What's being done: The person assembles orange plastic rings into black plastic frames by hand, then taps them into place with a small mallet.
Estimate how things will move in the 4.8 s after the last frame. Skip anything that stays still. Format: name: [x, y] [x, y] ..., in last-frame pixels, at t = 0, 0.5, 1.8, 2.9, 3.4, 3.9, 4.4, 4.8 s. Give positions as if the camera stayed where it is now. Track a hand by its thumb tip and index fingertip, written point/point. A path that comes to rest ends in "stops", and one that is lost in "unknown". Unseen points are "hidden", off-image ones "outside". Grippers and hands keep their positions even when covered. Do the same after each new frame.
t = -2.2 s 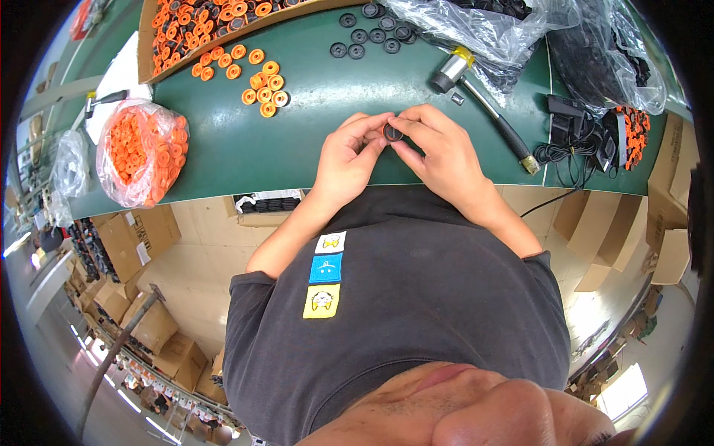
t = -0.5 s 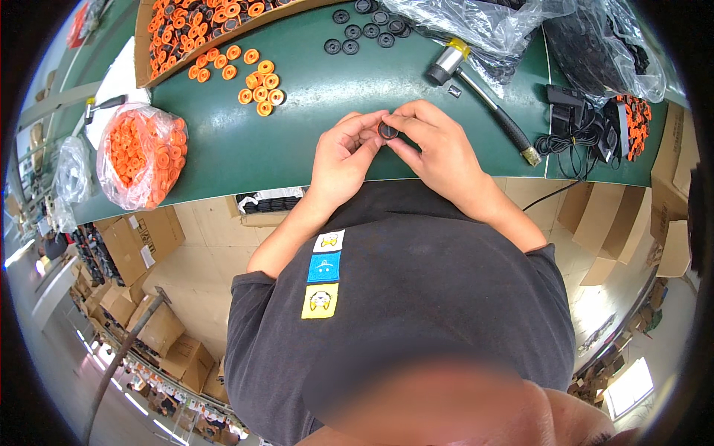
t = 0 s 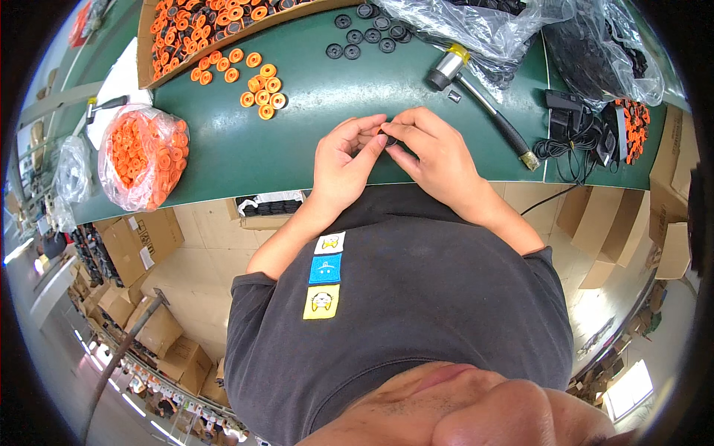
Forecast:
black plastic round frame: [388, 138] [392, 137] [395, 132] [394, 150] [393, 129] [391, 112] hidden hidden
orange plastic ring: [382, 133] [394, 130] [395, 134] [394, 156] [390, 130] [386, 108] hidden hidden
left hand: [381, 139]/[384, 118] [381, 142]/[388, 120] [381, 140]/[384, 116] [389, 159]/[391, 139] [391, 145]/[391, 128] [384, 112]/[383, 102] [270, 70]/[249, 52] [308, 82]/[291, 59]
right hand: [393, 150]/[387, 126] [393, 148]/[392, 122] [394, 149]/[388, 116] [398, 158]/[394, 141] [393, 144]/[394, 128] [390, 130]/[391, 109] [390, 137]/[386, 126] [344, 64]/[333, 34]

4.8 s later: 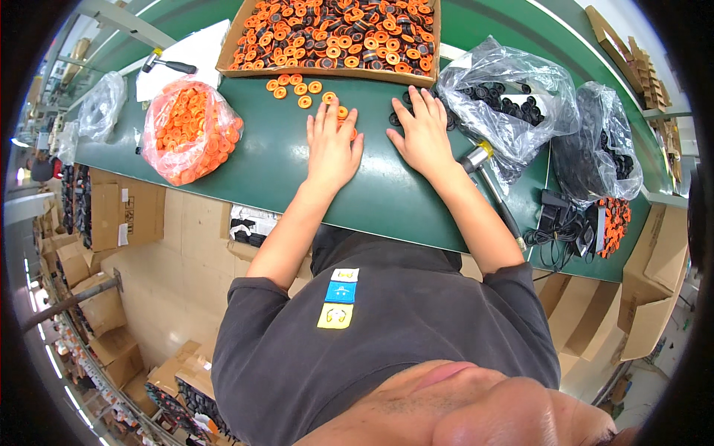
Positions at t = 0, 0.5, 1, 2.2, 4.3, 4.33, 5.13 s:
black plastic round frame: hidden hidden hidden [403, 127] [417, 119] stops
left hand: [359, 137]/[353, 111] [356, 134]/[361, 114] [301, 88]/[281, 75] [355, 116]/[356, 97] [404, 119]/[414, 108] stops
right hand: [393, 132]/[395, 104] [398, 138]/[396, 121] [387, 143]/[394, 106] [400, 138]/[402, 120] [414, 128]/[424, 108] stops

